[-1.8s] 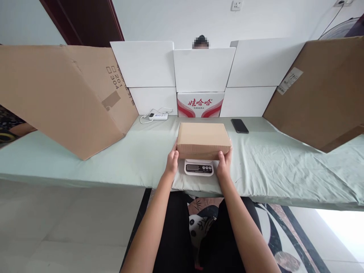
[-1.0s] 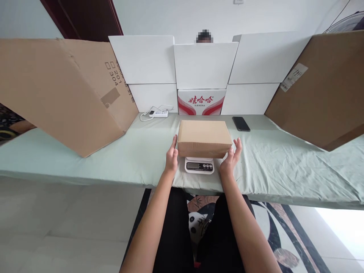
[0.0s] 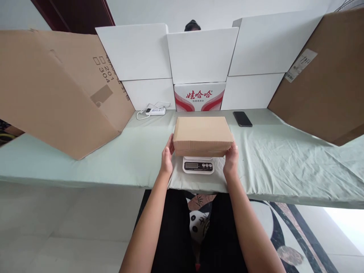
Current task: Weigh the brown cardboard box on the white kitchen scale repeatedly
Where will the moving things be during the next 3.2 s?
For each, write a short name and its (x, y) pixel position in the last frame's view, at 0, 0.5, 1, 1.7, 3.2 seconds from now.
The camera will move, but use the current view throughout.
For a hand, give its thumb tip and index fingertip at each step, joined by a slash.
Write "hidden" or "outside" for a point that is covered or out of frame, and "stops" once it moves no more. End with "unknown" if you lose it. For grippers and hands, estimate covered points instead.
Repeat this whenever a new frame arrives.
small brown cardboard box: (203, 136) (199, 114) (200, 122) (200, 122) (203, 136)
left hand: (166, 147)/(174, 134) (174, 117)/(183, 117) (178, 122)/(184, 121) unknown
right hand: (236, 145)/(227, 133) (221, 116)/(222, 106) (219, 121)/(219, 115) (221, 122)/(219, 116) (224, 146)/(230, 130)

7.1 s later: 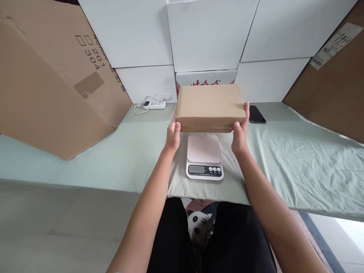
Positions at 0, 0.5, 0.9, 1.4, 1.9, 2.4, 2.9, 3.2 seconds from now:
small brown cardboard box: (210, 108) (210, 128) (210, 130) (211, 129) (211, 131) stops
left hand: (178, 121)/(186, 111) (175, 140)/(184, 128) (177, 141)/(186, 129) (174, 140)/(184, 129) (173, 142)/(185, 133) (169, 141)/(179, 131) (166, 139)/(178, 136) (166, 139)/(178, 136)
right hand: (235, 125)/(245, 101) (233, 143)/(243, 119) (236, 141)/(241, 120) (241, 140)/(247, 118) (241, 141)/(241, 123) (242, 143)/(242, 123) (254, 138)/(245, 120) (252, 138)/(239, 122)

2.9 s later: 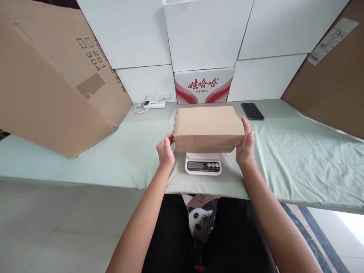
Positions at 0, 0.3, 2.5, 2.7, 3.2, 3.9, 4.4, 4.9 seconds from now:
small brown cardboard box: (208, 129) (209, 129) (204, 114) (204, 114) (204, 114) (207, 130) stops
left hand: (165, 136)/(177, 134) (166, 136)/(177, 134) (170, 113)/(177, 115) (162, 112)/(171, 113) (177, 115)/(188, 119) (163, 147)/(180, 137) (164, 146)/(174, 132) (168, 145)/(178, 132)
right hand: (251, 133)/(242, 117) (248, 133)/(236, 118) (241, 112)/(242, 103) (259, 112)/(258, 105) (230, 115)/(223, 108) (243, 149)/(243, 127) (247, 144)/(245, 125) (250, 143)/(243, 124)

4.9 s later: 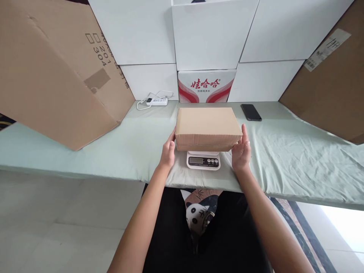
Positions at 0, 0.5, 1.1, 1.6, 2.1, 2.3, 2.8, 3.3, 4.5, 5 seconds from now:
small brown cardboard box: (208, 129) (208, 129) (208, 128) (208, 107) (206, 115) (206, 115) (206, 116) (207, 113) (210, 129) (209, 130)
left hand: (172, 140)/(181, 128) (172, 141)/(181, 129) (173, 142)/(183, 129) (174, 109)/(184, 107) (167, 111)/(174, 109) (159, 110)/(166, 107) (175, 112)/(183, 112) (182, 113)/(188, 113) (177, 140)/(186, 130) (171, 139)/(176, 126)
right hand: (247, 140)/(242, 124) (247, 139)/(239, 124) (243, 140)/(234, 124) (232, 109)/(232, 99) (236, 114)/(234, 108) (245, 112)/(241, 109) (233, 114)/(228, 109) (228, 116)/(229, 108) (231, 143)/(238, 125) (240, 141)/(248, 126)

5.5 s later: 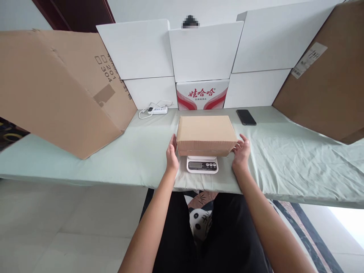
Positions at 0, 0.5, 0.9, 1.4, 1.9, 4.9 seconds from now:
small brown cardboard box: (206, 136) (206, 136) (206, 136) (206, 136) (208, 135) (204, 119)
left hand: (170, 143)/(175, 134) (171, 143)/(177, 134) (173, 142)/(179, 134) (175, 142)/(182, 136) (176, 145)/(184, 137) unknown
right hand: (246, 139)/(238, 135) (239, 138)/(228, 140) (237, 136)/(230, 142) (237, 138)/(229, 145) (239, 142)/(229, 135) (221, 124)/(223, 114)

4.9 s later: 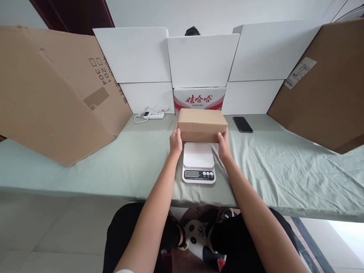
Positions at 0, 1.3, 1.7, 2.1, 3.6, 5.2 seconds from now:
small brown cardboard box: (201, 125) (205, 143) (204, 143) (204, 143) (204, 143) (200, 122)
right hand: (218, 131)/(220, 120) (224, 158)/(234, 140) (223, 159)/(232, 141) (228, 159)/(239, 139) (229, 155)/(231, 139) (218, 126)/(223, 115)

